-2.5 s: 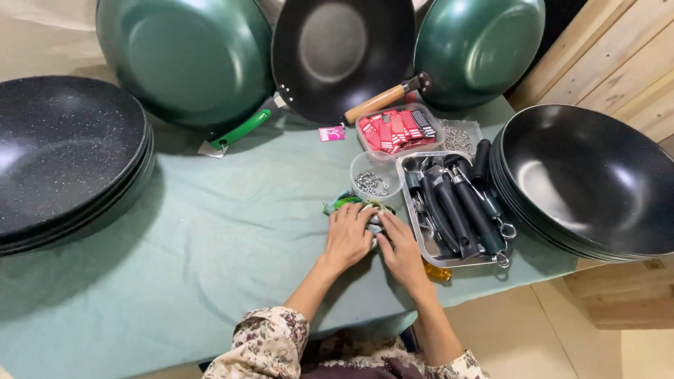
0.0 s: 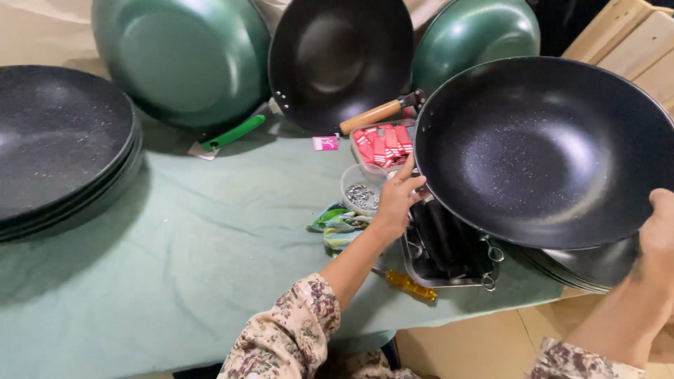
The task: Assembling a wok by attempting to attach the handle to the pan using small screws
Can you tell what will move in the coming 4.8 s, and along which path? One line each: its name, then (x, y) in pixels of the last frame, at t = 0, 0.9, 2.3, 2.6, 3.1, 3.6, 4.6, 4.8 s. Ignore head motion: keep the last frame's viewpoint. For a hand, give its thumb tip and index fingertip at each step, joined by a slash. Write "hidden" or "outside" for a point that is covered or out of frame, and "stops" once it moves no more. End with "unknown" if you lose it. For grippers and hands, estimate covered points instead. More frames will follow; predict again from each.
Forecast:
green wok with black interior, no handle: (546, 153) (337, 147) (236, 175) (251, 182) (272, 191) (279, 198) (271, 205) (268, 205)
left hand: (424, 179)/(418, 151) (316, 261)/(295, 233) (126, 213)/(136, 207) (142, 208)/(150, 204) (175, 208)/(182, 206) (189, 217)/(199, 215) (178, 232)/(174, 231) (182, 234)/(164, 227)
right hand: (646, 186)/(641, 186) (394, 79)/(394, 79) (335, 164)/(328, 156) (350, 171)/(343, 173) (359, 179)/(355, 173) (359, 182)/(355, 170) (348, 185)/(344, 173) (350, 184)/(345, 173)

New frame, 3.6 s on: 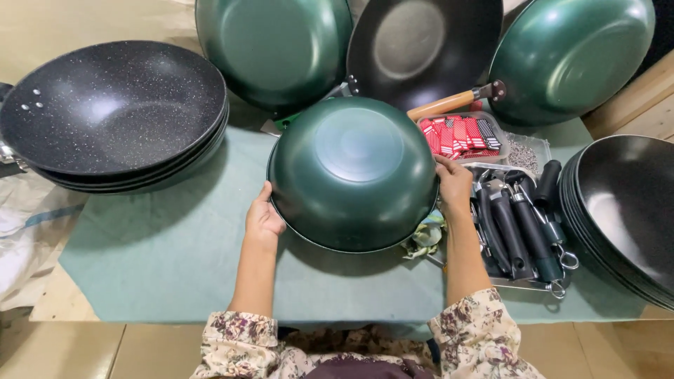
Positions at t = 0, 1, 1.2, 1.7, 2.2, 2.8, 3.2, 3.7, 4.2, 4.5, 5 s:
green wok with black interior, no handle: (353, 174) (342, 179) (342, 178) (343, 180) stops
black pan handle with metal bracket: (509, 232) (509, 232) (509, 232) (509, 232) (509, 232) (509, 232) (509, 232) (517, 241) (509, 249) (449, 234) (379, 187)
crumpled green patterned cloth: (424, 235) (424, 235) (424, 235) (424, 235) (432, 222) (443, 223) (443, 241) stops
left hand: (270, 179)/(278, 179) (257, 192)/(252, 191) (265, 194)/(249, 186) (273, 194)/(262, 178) (425, 245)/(432, 230) (444, 241)/(434, 224) (487, 263)/(490, 247) (477, 258)/(485, 242) (476, 250)/(475, 220) (431, 231)/(423, 197) (367, 176)/(354, 152)
right hand: (437, 167)/(435, 155) (424, 169)/(422, 156) (426, 168)/(422, 156) (428, 215)/(425, 207) (404, 249)/(403, 232) (477, 251)/(470, 238) (510, 255)/(516, 242) (521, 269)/(526, 252) (524, 287)/(535, 272) (470, 283)/(469, 264) (391, 247)/(393, 220)

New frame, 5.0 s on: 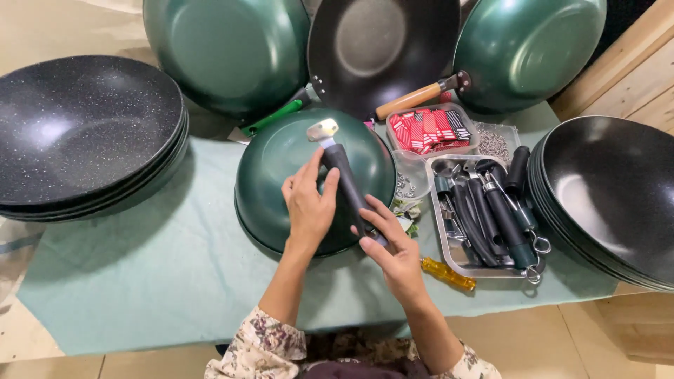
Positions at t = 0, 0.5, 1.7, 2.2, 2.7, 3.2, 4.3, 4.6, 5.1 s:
black pan handle with metal bracket: (347, 181) (328, 158) (317, 160) stops
left hand: (336, 172)/(322, 149) (320, 142)/(312, 125) (402, 184)/(409, 162) (404, 178)/(397, 165) (404, 177)/(394, 165) (400, 175)/(395, 166) (377, 173)/(393, 167) stops
right hand: (363, 240)/(363, 213) (327, 207)/(333, 182) (402, 182)/(400, 172) (389, 184)/(390, 182) (391, 185)/(388, 187) (387, 185)/(388, 187) (403, 177)/(389, 166) (407, 168)/(395, 160) (393, 182)/(393, 184)

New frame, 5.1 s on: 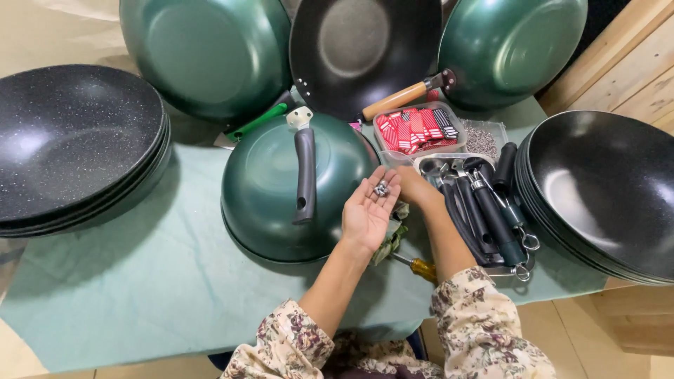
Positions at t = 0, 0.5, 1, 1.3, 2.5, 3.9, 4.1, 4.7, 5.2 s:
bunch of small metal screws and nuts: (381, 189) (378, 189) (377, 189) (377, 190) (381, 197) (371, 214) (371, 214) (369, 215) (369, 227)
left hand: (365, 179)/(381, 169) (364, 180)/(379, 169) (362, 179)/(378, 169) (362, 180)/(377, 169) (366, 186)/(381, 177) (342, 187)/(377, 175) (341, 187)/(377, 175) (340, 187)/(376, 175) (346, 194)/(381, 183)
right hand: (386, 186)/(387, 188) (388, 175)/(388, 179) (388, 171)/(387, 176) (384, 183)/(386, 189) (402, 174)/(396, 167) (399, 182)/(400, 181) (389, 182)/(396, 181) (401, 171)/(396, 170) (375, 217)/(366, 215)

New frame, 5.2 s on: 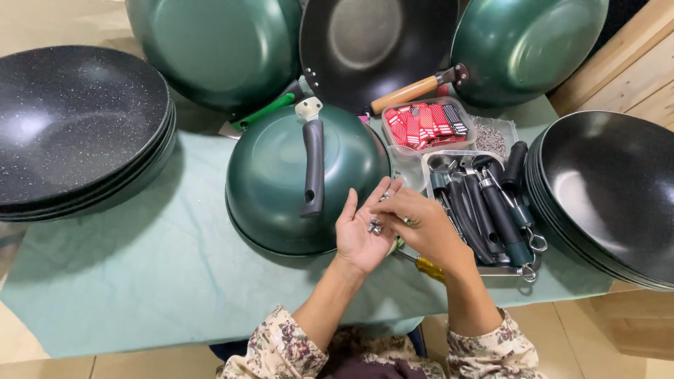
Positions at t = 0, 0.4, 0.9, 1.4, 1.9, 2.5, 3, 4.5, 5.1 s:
bunch of small metal screws and nuts: (375, 224) (375, 225) (377, 221) (399, 192) (399, 192) (388, 227) (379, 249) (393, 263) (393, 263)
crumpled green patterned cloth: (396, 243) (396, 243) (396, 243) (396, 243) (396, 243) (396, 243) (396, 243) (388, 233) (372, 241)
left hand: (352, 190)/(387, 180) (349, 192)/(386, 181) (380, 194)/(387, 177) (396, 173)/(393, 158) (400, 168)/(397, 155) (371, 190)/(400, 184) (371, 231)/(387, 229) (376, 254)/(390, 244) (290, 233)/(297, 215)
right hand: (382, 215)/(374, 212) (388, 201)/(383, 194) (386, 205)/(383, 191) (407, 178)/(400, 169) (415, 167)/(407, 156) (414, 213)/(408, 200) (385, 264)/(385, 258) (405, 249)/(402, 240) (322, 182)/(339, 155)

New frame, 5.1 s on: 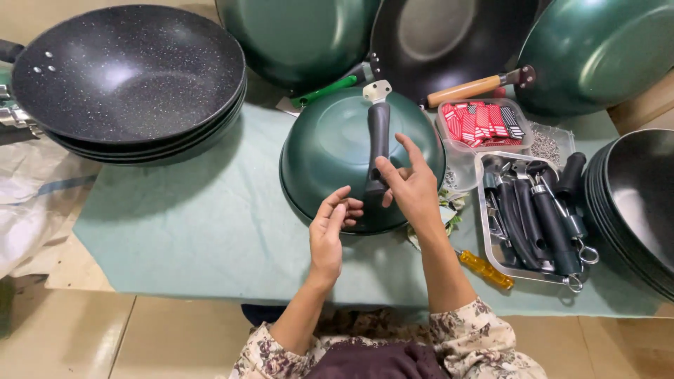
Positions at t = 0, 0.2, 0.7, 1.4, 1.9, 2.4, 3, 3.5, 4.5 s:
green wok with black interior, no handle: (362, 159) (362, 159) (362, 159) (362, 159) (363, 151) (367, 146) (369, 145) stops
black pan handle with metal bracket: (378, 142) (377, 141) (377, 174) (381, 285) (368, 294) (374, 292) (384, 273) (392, 270) (385, 267)
left hand: (341, 206)/(348, 190) (345, 199)/(352, 180) (366, 241)/(357, 210) (320, 222)/(326, 222) (322, 210)/(322, 219) (334, 202)/(335, 213) (358, 191)/(376, 202) (378, 204)/(375, 212) (379, 200)/(370, 213)
right hand: (381, 160)/(398, 138) (376, 166)/(394, 139) (369, 219)/(405, 178) (381, 283)/(375, 250) (366, 293)/(363, 254) (372, 289)/(367, 251) (387, 267)/(374, 242) (394, 260)/(378, 241) (391, 259)/(374, 241)

